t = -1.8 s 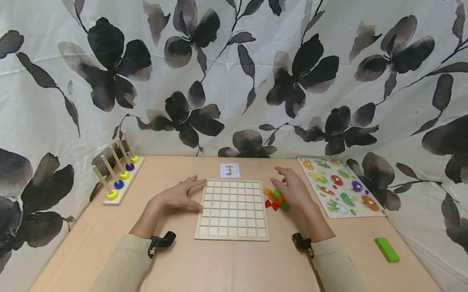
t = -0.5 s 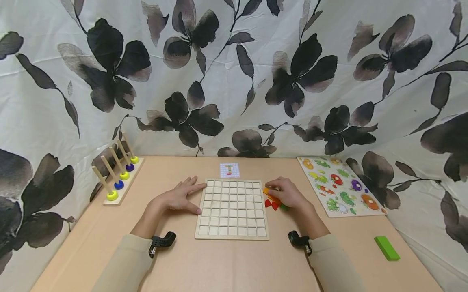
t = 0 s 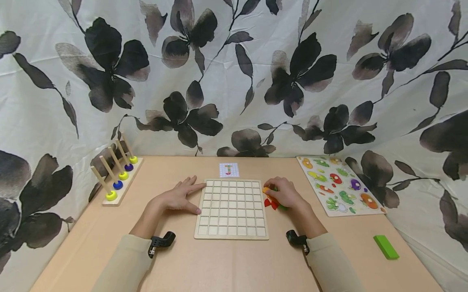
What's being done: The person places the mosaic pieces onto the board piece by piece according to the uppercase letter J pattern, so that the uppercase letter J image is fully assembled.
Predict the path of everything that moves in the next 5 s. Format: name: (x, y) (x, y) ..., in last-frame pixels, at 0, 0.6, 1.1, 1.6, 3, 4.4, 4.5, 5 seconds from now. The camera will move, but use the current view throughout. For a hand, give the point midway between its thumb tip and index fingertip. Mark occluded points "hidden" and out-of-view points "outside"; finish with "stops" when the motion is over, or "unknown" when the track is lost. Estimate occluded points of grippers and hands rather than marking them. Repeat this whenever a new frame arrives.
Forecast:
orange square mosaic tile: (265, 190) (265, 187) (262, 179) (243, 173) (224, 185) (224, 189) stops
right hand: (264, 190) (264, 185) (262, 179) (243, 174) (223, 187) stops

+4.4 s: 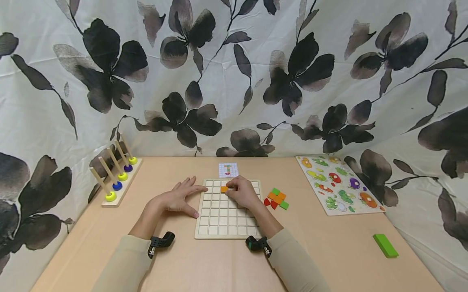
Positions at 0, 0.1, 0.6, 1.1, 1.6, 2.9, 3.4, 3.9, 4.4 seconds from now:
right hand: (224, 190) (224, 190) (224, 189) (224, 180) (234, 174) (267, 176) (273, 183) (273, 190) (273, 191)

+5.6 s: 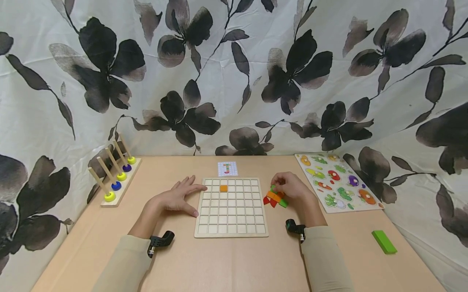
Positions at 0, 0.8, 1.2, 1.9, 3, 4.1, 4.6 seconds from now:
green square mosaic tile: (273, 188) (268, 183) (263, 180) (247, 179) (232, 184) (231, 188) (231, 189)
right hand: (272, 189) (268, 181) (263, 180) (247, 179) (233, 185) (231, 189) (231, 190)

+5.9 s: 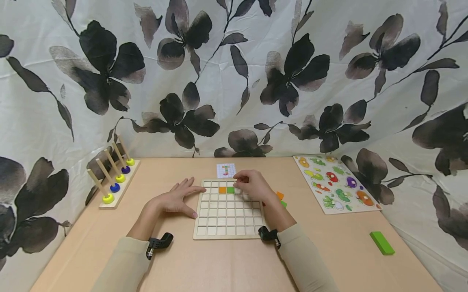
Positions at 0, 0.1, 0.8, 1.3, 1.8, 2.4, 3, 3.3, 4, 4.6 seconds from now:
right hand: (233, 182) (234, 181) (249, 178) (260, 178) (266, 185) (267, 195) (267, 196) (267, 196) (265, 196) (264, 193)

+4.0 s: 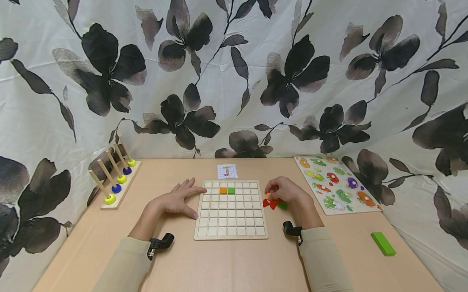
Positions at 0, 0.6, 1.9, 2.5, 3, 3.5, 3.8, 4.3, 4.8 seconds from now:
orange square mosaic tile: (268, 195) (267, 193) (254, 185) (245, 184) (240, 185) (238, 189) stops
right hand: (266, 196) (265, 193) (254, 184) (244, 185) (240, 185) (238, 189) stops

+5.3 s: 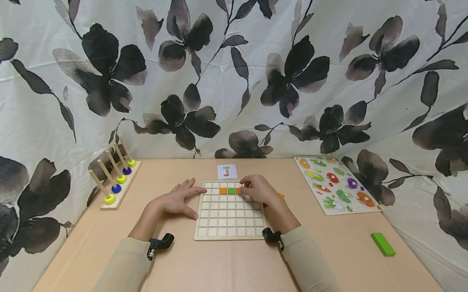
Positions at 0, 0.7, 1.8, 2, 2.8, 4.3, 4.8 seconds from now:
orange square mosaic tile: (282, 195) (282, 195) (282, 195) (282, 195) (280, 196) (280, 193) (275, 188)
right hand: (238, 188) (251, 181) (272, 190) (274, 192) (278, 197) (279, 191) (274, 187)

